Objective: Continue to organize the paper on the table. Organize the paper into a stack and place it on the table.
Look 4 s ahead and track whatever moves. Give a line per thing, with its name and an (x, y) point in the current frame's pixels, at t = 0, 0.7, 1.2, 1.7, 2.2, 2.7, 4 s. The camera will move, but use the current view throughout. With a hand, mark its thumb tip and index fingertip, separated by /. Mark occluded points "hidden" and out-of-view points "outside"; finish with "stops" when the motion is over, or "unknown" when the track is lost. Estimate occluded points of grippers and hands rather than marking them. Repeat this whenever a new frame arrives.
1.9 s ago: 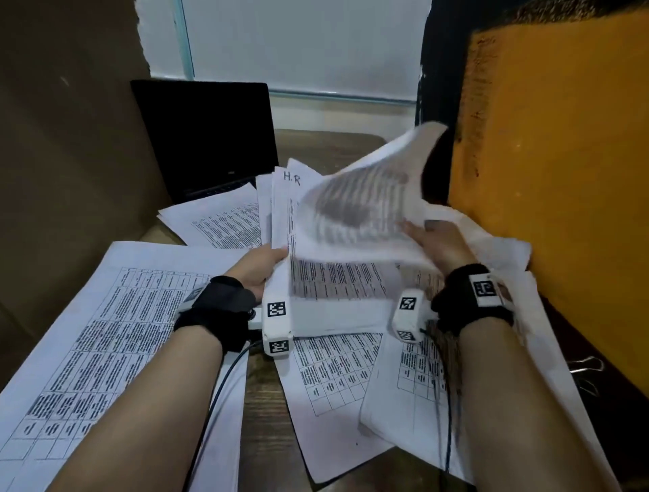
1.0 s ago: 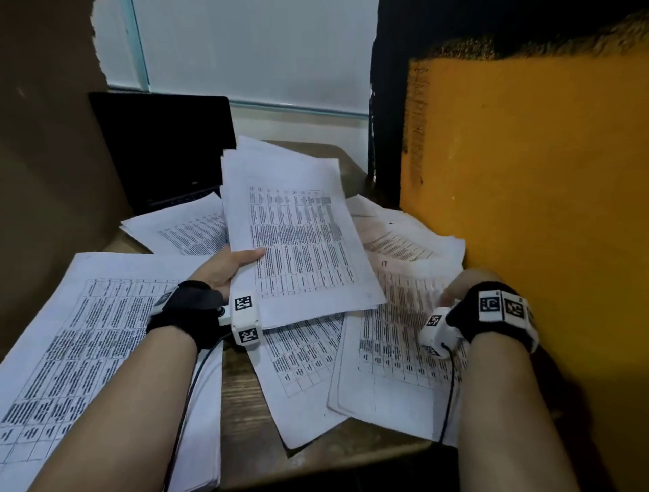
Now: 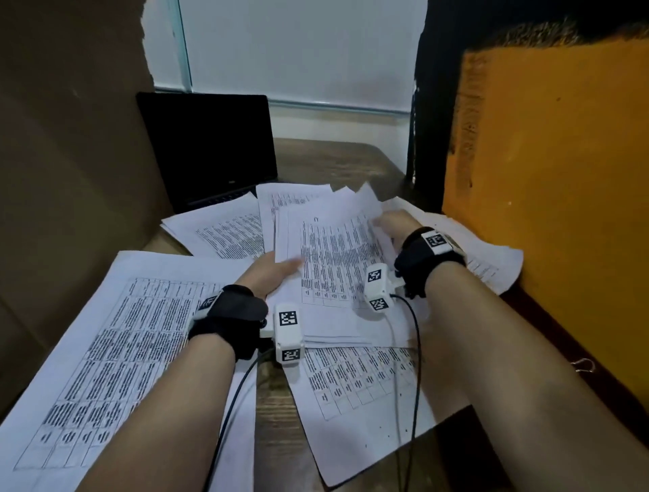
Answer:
stack of printed papers marked IT: (335, 266) (275, 203) (351, 270) (350, 265) (388, 201) (390, 227) (403, 222)
printed sheets with table: (360, 396) (366, 348) hidden hidden hidden hidden hidden
left hand: (301, 251)/(290, 254) (273, 226)/(289, 229) (320, 264)/(299, 254) (305, 254)/(299, 253) (304, 160)/(288, 152) (304, 156)/(295, 158) (358, 175)/(357, 177)
right hand: (371, 224)/(373, 224) (367, 303)/(369, 298) (413, 231)/(400, 241) (385, 274)/(376, 255) (458, 184)/(454, 157) (467, 202)/(469, 166) (470, 110)/outside

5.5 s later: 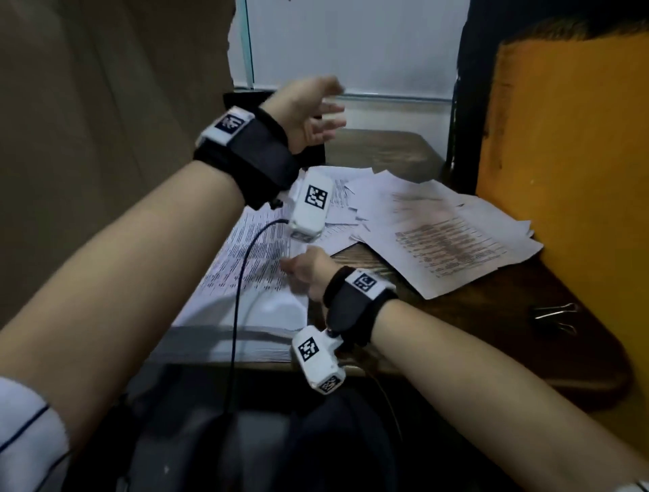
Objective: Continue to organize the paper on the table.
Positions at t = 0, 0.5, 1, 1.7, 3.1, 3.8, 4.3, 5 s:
stack of printed papers marked IT: (248, 279) (222, 261) stops
stack of printed papers with Admin sheets: hidden hidden (379, 215) (344, 191) (354, 215) (364, 227) (368, 232) (355, 230)
loose printed sheets: hidden hidden hidden hidden (445, 211) (440, 214) (494, 114) (386, 223)
left hand: (341, 91)/(346, 96) (356, 194)/(356, 201) (355, 193)/(361, 202) (319, 202)/(326, 202) (320, 209)/(327, 212) (327, 228)/(325, 204) (319, 239)/(342, 220) (328, 202)/(339, 211)
right hand: (279, 265)/(286, 266) (383, 277)/(391, 262) (391, 221)/(366, 211) (397, 253)/(404, 248) (373, 238)/(370, 243) (450, 218)/(449, 219) (491, 153)/(487, 133) (427, 219)/(419, 205)

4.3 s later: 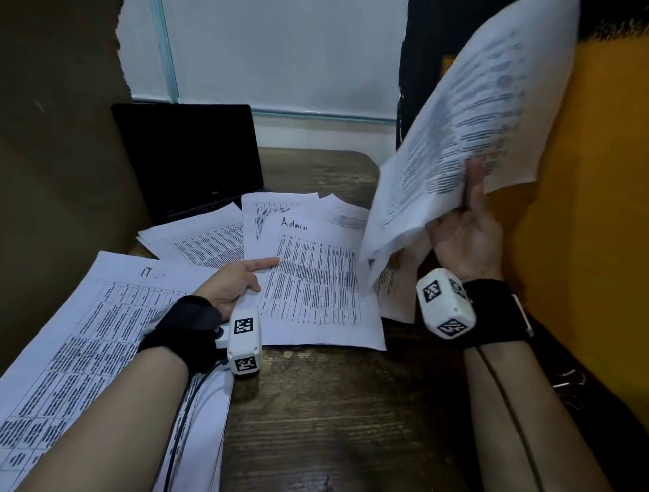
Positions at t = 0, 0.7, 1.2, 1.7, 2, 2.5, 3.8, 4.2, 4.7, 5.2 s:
stack of printed papers with Admin sheets: (316, 279) (300, 279) (333, 299) (322, 253) (323, 272) (323, 261) (327, 283) (282, 237) (289, 261) (295, 259)
loose printed sheets: (472, 132) (338, 270) (342, 294) (362, 197) (338, 255) (333, 247) hidden hidden hidden hidden
loose printed sheet: hidden hidden hidden hidden hidden hidden (384, 235) (384, 235) (384, 235) (408, 245)
left hand: (252, 293)/(282, 266) (260, 245)/(277, 254) (245, 264)/(244, 231) (243, 247)/(250, 233) (259, 249)/(272, 260) (272, 285)/(281, 260) (278, 263)/(268, 257) (254, 256)/(259, 233) (268, 285)/(271, 289) (261, 283)/(248, 272)
right hand: (464, 181)/(457, 156) (387, 259)/(377, 241) (383, 266)/(367, 245) (397, 236)/(389, 232) (374, 268)/(367, 264) (373, 268)/(380, 251) (370, 268)/(361, 257) (401, 256)/(408, 257) (374, 268)/(384, 265) (449, 225)/(431, 233)

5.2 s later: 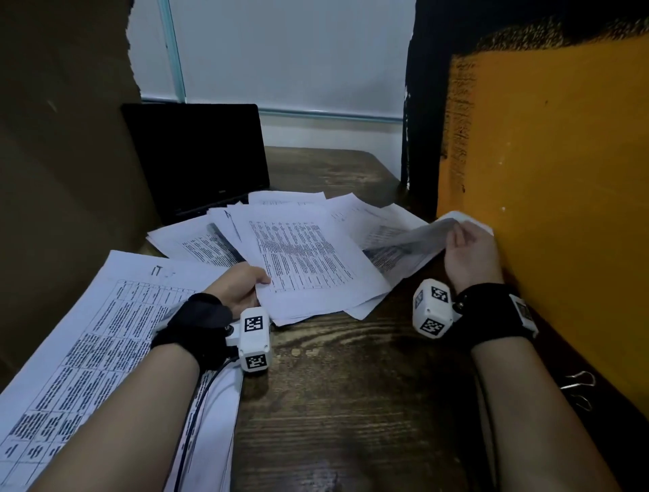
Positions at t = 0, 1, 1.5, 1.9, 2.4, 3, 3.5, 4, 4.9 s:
stack of printed papers with Admin sheets: (302, 259) (291, 254) (272, 242) (272, 237) (291, 253) (304, 259) (326, 256) (323, 269) (278, 219)
loose printed sheet: (416, 246) (412, 234) (367, 166) hidden hidden hidden hidden hidden hidden
loose printed sheet: hidden hidden (375, 245) (375, 245) (375, 245) (374, 222) (479, 112) hidden hidden
loose printed sheet: hidden hidden hidden hidden hidden (407, 234) (407, 234) (407, 234) (375, 221)
left hand: (268, 282)/(255, 271) (269, 277)/(252, 244) (263, 268)/(250, 235) (265, 254)/(278, 256) (273, 275)/(260, 243) (280, 285)/(281, 255) (277, 290)/(270, 282) (282, 250)/(275, 263) (251, 252)/(257, 244)
right hand: (456, 226)/(437, 233) (446, 229)/(436, 228) (397, 216)/(379, 208) (322, 269)/(300, 272) (424, 256)/(433, 255) (355, 254)/(352, 259) (447, 189)/(435, 200) (368, 275)/(363, 271) (404, 240)/(396, 236)

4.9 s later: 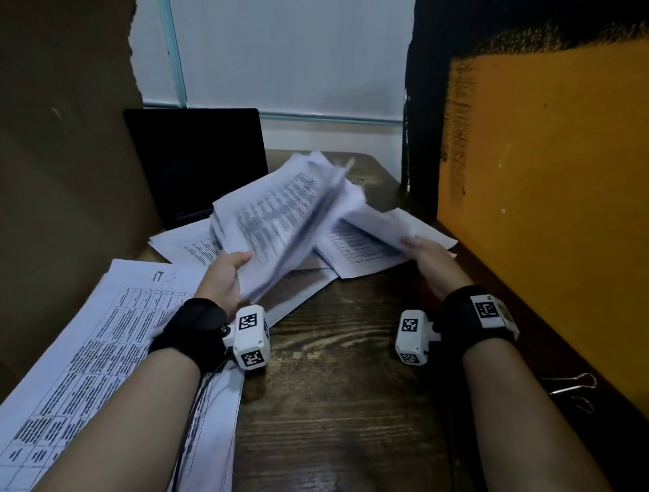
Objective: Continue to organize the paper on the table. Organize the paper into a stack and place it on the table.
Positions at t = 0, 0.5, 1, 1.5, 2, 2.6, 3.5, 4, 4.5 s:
stack of printed papers with Admin sheets: (279, 223) (309, 283) (253, 220) (278, 223) (317, 288) (317, 239) (335, 164) (327, 189) (322, 204)
loose printed sheet: (375, 225) (324, 248) hidden hidden hidden hidden hidden hidden hidden
loose printed sheet: (370, 252) (370, 252) (370, 252) (393, 231) (347, 242) hidden hidden hidden hidden
left hand: (252, 256)/(258, 248) (269, 269)/(277, 259) (237, 250)/(232, 248) (247, 248)/(238, 246) (280, 280)/(285, 275) (273, 271)/(277, 239) (279, 213)/(261, 194) (276, 233)/(280, 220) (251, 208)/(287, 219)
right hand: (405, 243)/(396, 239) (334, 301)/(308, 295) (380, 261)/(362, 243) (368, 263)/(356, 254) (373, 255)/(357, 274) (371, 252)/(384, 262) (359, 208)/(367, 193) (346, 226)/(351, 211) (366, 228)/(364, 251)

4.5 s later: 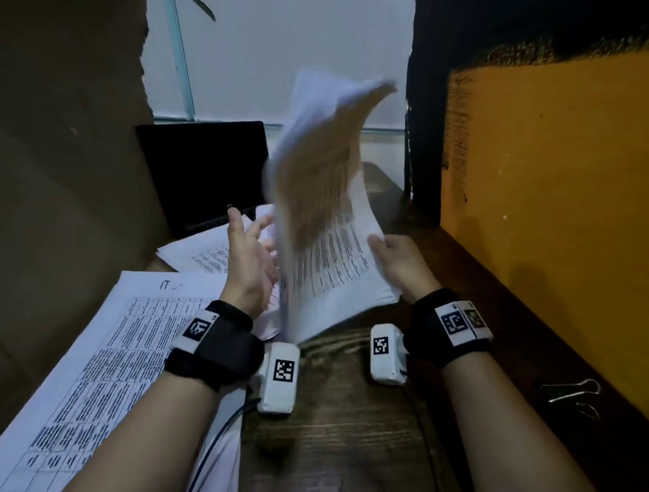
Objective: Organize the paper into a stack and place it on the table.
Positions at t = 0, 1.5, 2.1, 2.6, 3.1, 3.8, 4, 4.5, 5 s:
stack of printed papers with Admin sheets: (324, 213) (320, 235) (308, 191) (317, 239) (298, 226) (303, 230) (311, 236) (322, 278) (312, 293)
left hand: (257, 218)/(291, 228) (253, 252)/(258, 248) (251, 209)/(244, 215) (284, 257)/(286, 252) (254, 236)/(251, 231) (252, 243)/(256, 237) (258, 246)/(264, 241) (275, 283)/(277, 284) (268, 268)/(271, 284)
right hand: (368, 236)/(366, 258) (413, 243)/(372, 217) (349, 226)/(347, 211) (372, 231)/(364, 234) (377, 240)/(376, 243) (379, 235)/(371, 242) (367, 241)/(365, 251) (485, 208)/(468, 217) (384, 273)/(381, 283)

